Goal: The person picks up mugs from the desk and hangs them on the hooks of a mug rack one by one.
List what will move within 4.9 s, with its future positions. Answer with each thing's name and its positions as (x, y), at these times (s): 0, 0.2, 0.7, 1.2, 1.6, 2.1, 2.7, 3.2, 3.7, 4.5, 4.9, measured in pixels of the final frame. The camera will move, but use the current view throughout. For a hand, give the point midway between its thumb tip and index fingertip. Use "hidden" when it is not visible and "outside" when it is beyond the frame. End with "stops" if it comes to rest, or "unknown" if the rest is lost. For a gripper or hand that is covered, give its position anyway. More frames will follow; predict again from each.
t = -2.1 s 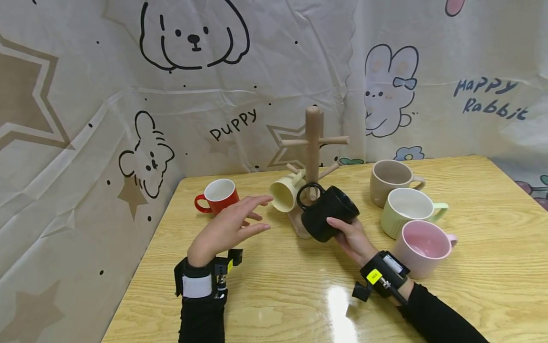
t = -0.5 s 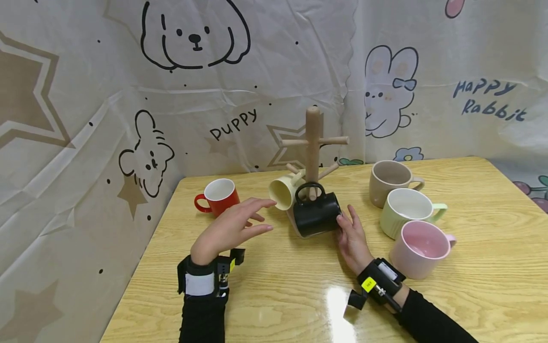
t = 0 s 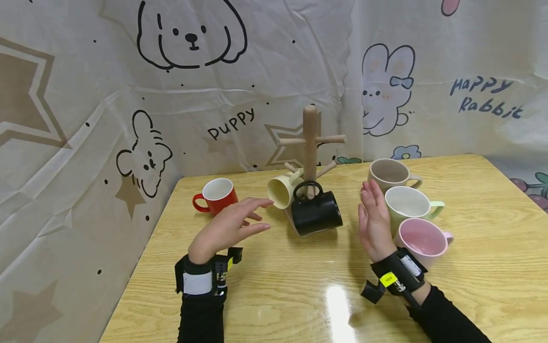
black mug: (316, 212) (316, 212) (316, 212) (316, 212) (316, 212) (316, 212) (316, 212) (316, 212) (314, 213) (292, 205) (294, 206)
cream yellow mug: (281, 191) (281, 191) (281, 191) (281, 191) (281, 191) (281, 191) (281, 191) (281, 191) (281, 190) (316, 176) (307, 175)
left hand: (266, 214) (263, 214) (257, 213) (250, 215) (246, 216) (248, 219) (250, 221) stops
right hand: (359, 183) (371, 174) (417, 160) (410, 165) (376, 194) (365, 204) (322, 116) (295, 124) stops

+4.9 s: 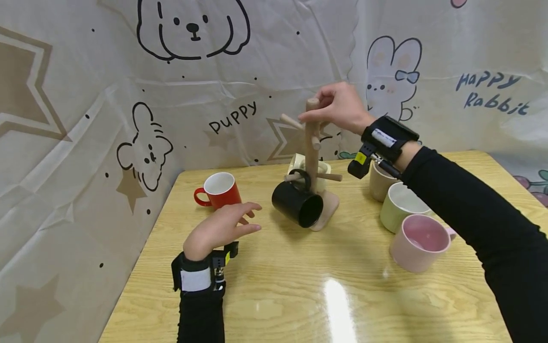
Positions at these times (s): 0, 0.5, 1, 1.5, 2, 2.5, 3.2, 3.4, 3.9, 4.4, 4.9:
black mug: (297, 202) (295, 200) (293, 193) (289, 187) stops
cream yellow mug: (311, 171) (320, 172) (330, 177) (332, 177) stops
right hand: (299, 117) (300, 116) (300, 112) (299, 111) (299, 112) (335, 101) (394, 165) (396, 166) (397, 168) (402, 178) (398, 183)

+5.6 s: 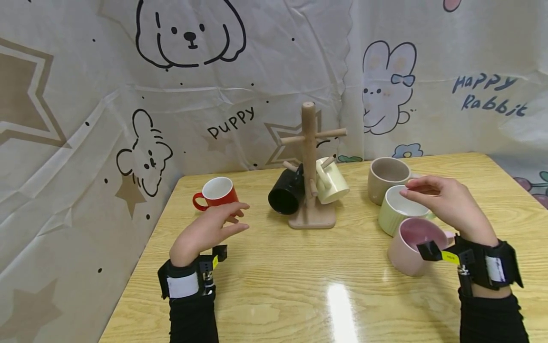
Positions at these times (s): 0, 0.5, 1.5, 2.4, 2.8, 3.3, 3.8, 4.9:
red mug with white inside: (220, 193) (220, 193) (222, 200) (228, 199) (228, 195) (240, 198) (259, 203) (307, 216)
left hand: (244, 216) (214, 194) (198, 199) (204, 194) (201, 192) (209, 192) (224, 193) (269, 198)
right hand: (393, 188) (391, 192) (387, 195) (387, 195) (387, 194) (385, 194) stops

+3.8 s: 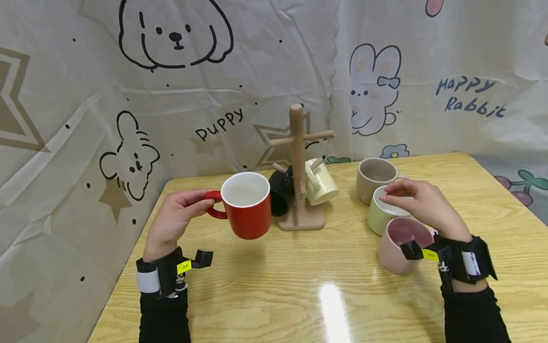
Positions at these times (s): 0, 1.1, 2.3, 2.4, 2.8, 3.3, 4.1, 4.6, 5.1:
red mug with white inside: (247, 206) (296, 218) (305, 217) (304, 217) (309, 221) (315, 225) (322, 224) (318, 218) (315, 217)
left hand: (213, 196) (258, 201) (270, 204) (271, 204) (276, 207) (283, 212) (229, 200) stops
right hand: (373, 194) (370, 193) (338, 189) (328, 194) (303, 215) (303, 215) (312, 214) (311, 209) (309, 208)

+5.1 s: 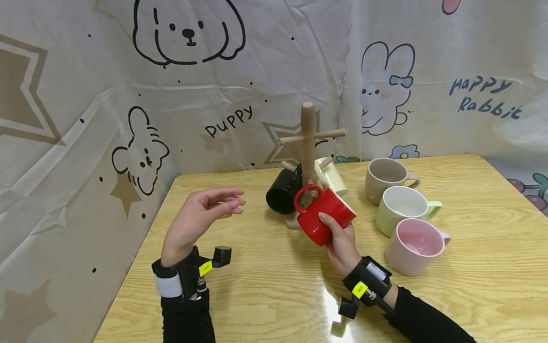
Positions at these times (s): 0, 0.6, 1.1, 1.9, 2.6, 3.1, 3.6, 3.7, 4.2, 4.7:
left hand: (235, 197) (238, 197) (241, 198) (243, 198) (244, 198) (243, 198) (243, 199) (243, 199) (246, 205) (252, 217)
right hand: (318, 207) (316, 204) (311, 204) (311, 206) (328, 204) (355, 191) (363, 174) (358, 175) (343, 197) (342, 213)

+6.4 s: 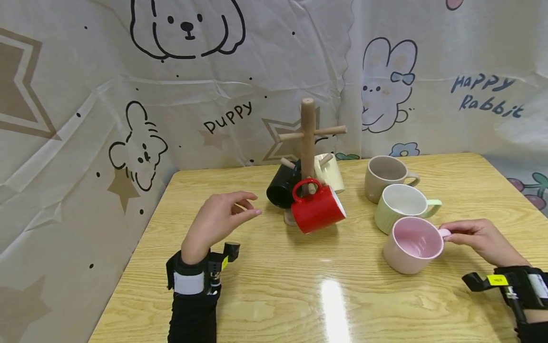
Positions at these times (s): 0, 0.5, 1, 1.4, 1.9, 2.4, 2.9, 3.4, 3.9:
pink mug: (414, 245) (390, 238) (359, 230) (326, 227) (298, 224) (296, 233) (301, 221) (299, 218) (299, 214)
right hand: (427, 230) (408, 220) (378, 212) (350, 207) (325, 202) (321, 207) (323, 208) (326, 203) (325, 202)

